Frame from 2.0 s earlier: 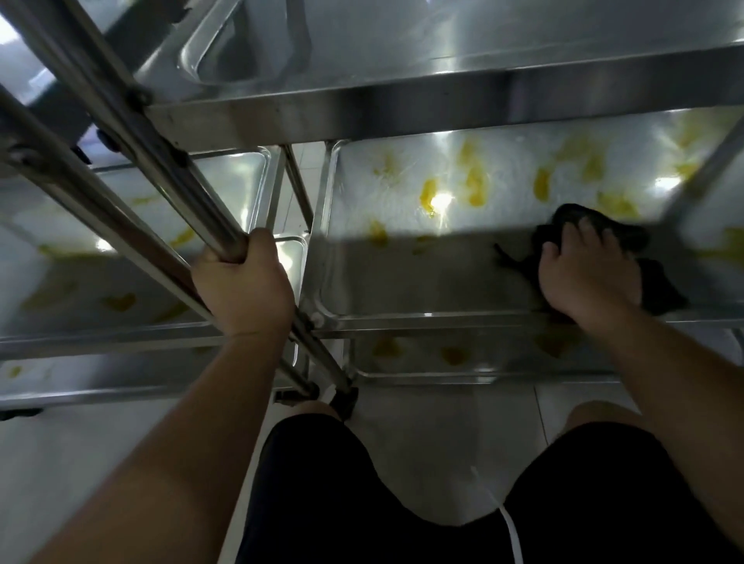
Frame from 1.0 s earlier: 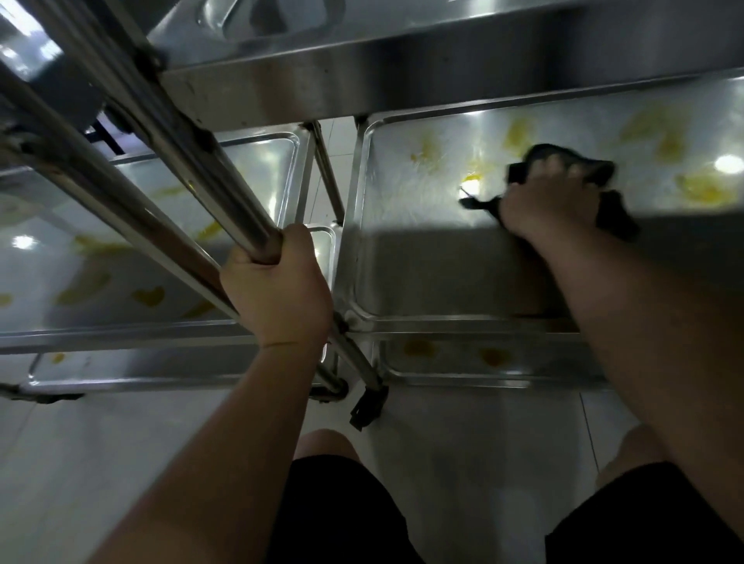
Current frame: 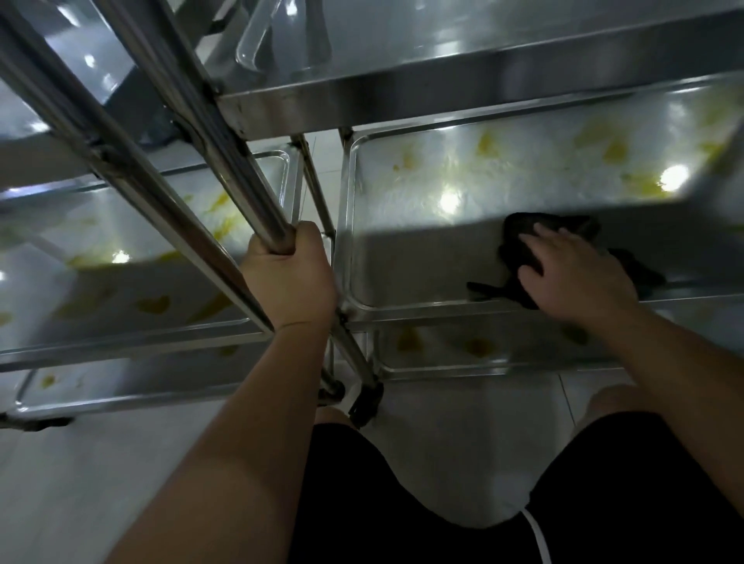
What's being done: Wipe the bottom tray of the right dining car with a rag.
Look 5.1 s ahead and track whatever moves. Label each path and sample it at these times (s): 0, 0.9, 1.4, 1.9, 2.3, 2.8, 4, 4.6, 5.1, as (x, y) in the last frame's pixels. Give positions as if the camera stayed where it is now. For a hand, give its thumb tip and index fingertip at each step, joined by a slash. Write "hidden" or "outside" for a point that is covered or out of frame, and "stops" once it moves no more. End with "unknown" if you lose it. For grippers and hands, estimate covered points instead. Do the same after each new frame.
black rag: (552, 254) (562, 257) (679, 242) outside outside (711, 182) outside outside (685, 268)
left hand: (301, 229)/(292, 259) (336, 305)/(290, 276) (600, 273)/(575, 241) (623, 266)/(585, 233) (622, 266)/(584, 232) (619, 266)/(578, 238) (619, 267)/(580, 237) (623, 263)/(584, 233) (607, 265)/(580, 227)
right hand: (521, 265)/(524, 235) (527, 275)/(519, 240) (646, 260)/(625, 225) outside outside (678, 188)/(666, 166) outside outside (644, 281)/(647, 265)

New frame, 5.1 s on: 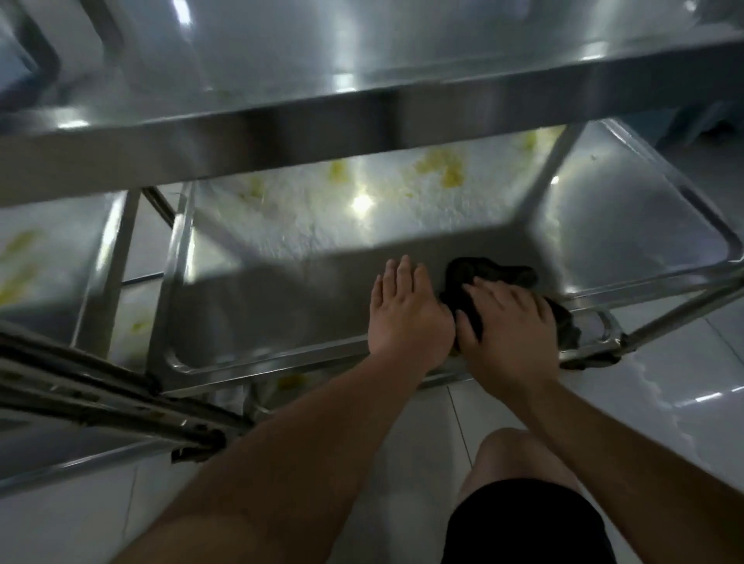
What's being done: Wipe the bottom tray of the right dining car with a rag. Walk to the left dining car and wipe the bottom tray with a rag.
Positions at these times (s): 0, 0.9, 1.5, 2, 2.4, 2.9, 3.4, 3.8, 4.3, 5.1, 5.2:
black rag: (498, 297) (481, 530) hidden hidden hidden hidden outside outside outside outside outside
left hand: (437, 296)/(416, 258) outside/(120, 521) unknown
right hand: (463, 312)/(472, 293) (382, 537)/outside unknown

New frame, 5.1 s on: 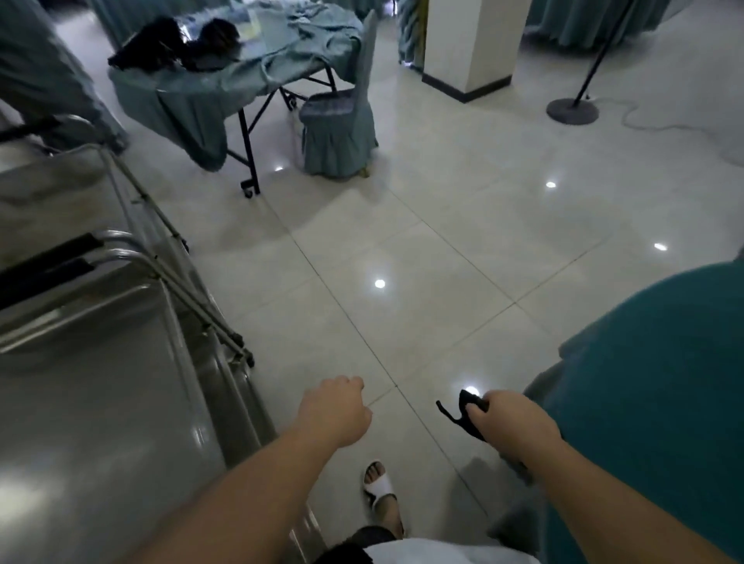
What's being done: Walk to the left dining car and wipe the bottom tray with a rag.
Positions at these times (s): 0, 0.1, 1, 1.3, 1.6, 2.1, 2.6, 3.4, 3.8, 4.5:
black rag: (482, 416) (472, 383) (307, 282) (305, 337) (308, 383) (314, 421) (303, 503) outside (234, 522) outside
left hand: (365, 404)/(357, 386) (359, 374)/(352, 358) (299, 366)/(292, 376) (327, 428)/(320, 443) (355, 467)/(346, 486) (358, 490)/(354, 507) outside outside outside outside
right hand: (475, 406)/(490, 427) (463, 373)/(478, 391) (296, 289)/(315, 281) (298, 349)/(312, 332) (300, 394)/(312, 374) (310, 436)/(318, 415) (290, 526)/(304, 505) outside (240, 541)/(216, 546) outside

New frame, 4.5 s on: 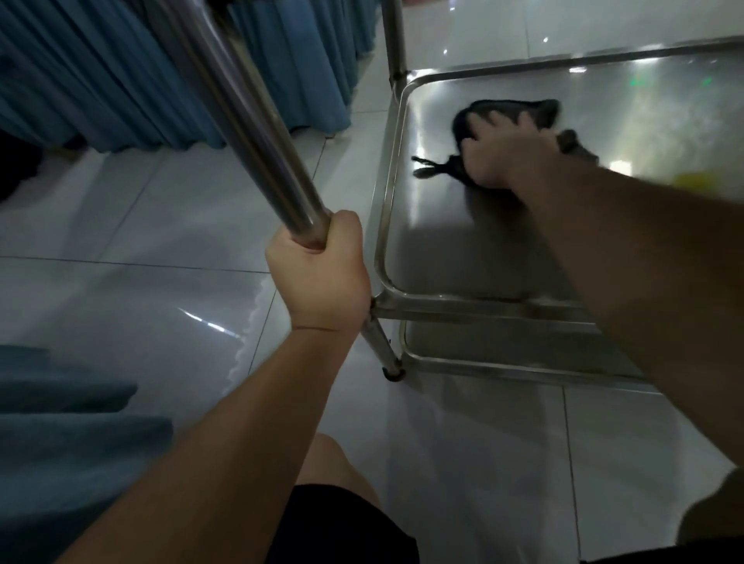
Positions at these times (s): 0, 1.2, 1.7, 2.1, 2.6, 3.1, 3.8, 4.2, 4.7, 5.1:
black rag: (509, 142) (557, 260) outside outside outside outside outside outside outside outside
left hand: (344, 221)/(333, 250) (337, 219)/(334, 234) (617, 295)/(593, 310) (687, 264)/(624, 222) (698, 276)/(624, 239) (695, 273)/(620, 236) (702, 282)/(619, 231) (695, 284)/(620, 230) (702, 283)/(621, 228) (692, 283)/(622, 234)
right hand: (463, 141)/(472, 118) (522, 273)/(506, 238) outside outside outside outside/(724, 275) outside outside outside outside

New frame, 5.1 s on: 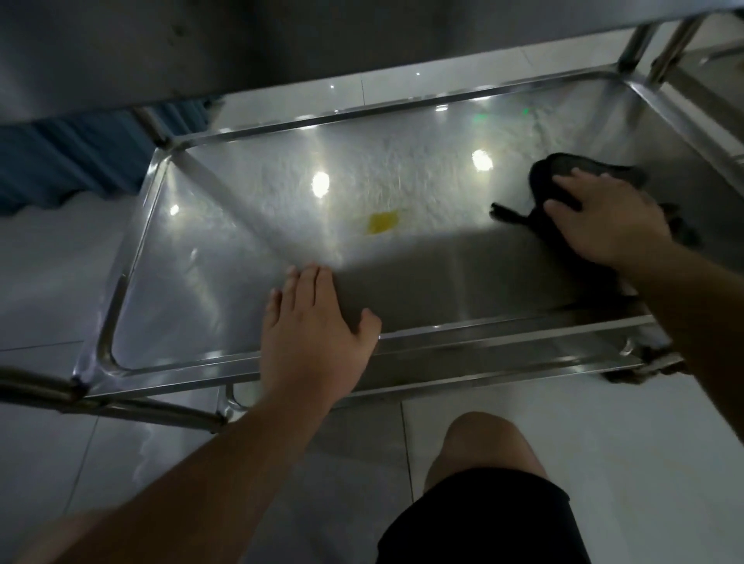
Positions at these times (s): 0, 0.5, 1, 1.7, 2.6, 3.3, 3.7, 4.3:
black rag: (591, 200) (349, 232) (420, 170) (616, 233) (485, 287) (475, 315) (469, 332) (372, 447)
left hand: (364, 306)/(322, 270) (364, 306)/(324, 264) (364, 309)/(320, 263) (361, 302)/(321, 262) (357, 311)/(320, 265) (363, 307)/(323, 260) (365, 317)/(348, 274) (279, 465)/(290, 425)
right hand: (544, 201)/(554, 177) (323, 245)/(313, 235) (378, 171)/(383, 156) (576, 222)/(586, 200) (453, 291)/(461, 263) unknown

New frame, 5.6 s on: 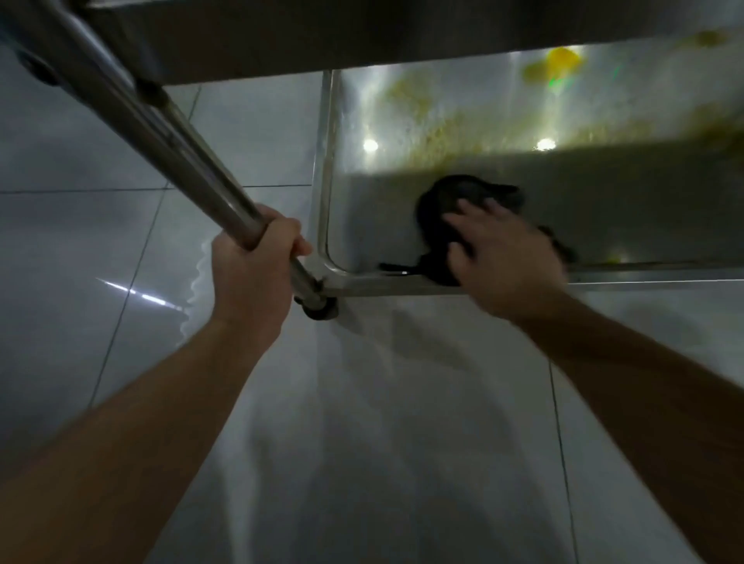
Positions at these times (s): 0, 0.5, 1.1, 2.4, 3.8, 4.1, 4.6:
black rag: (477, 230) (531, 197) (571, 144) (443, 237) outside outside (605, 184)
left hand: (294, 228)/(289, 231) (289, 227)/(287, 234) (287, 232)/(282, 244) (280, 226)/(284, 234) (557, 229)/(521, 195) (564, 234)/(523, 199) (563, 233)/(523, 199)
right hand: (453, 243)/(451, 215) (493, 191)/(511, 168) (534, 140)/(557, 129) (412, 261)/(403, 223) outside outside (585, 205)/(565, 175)

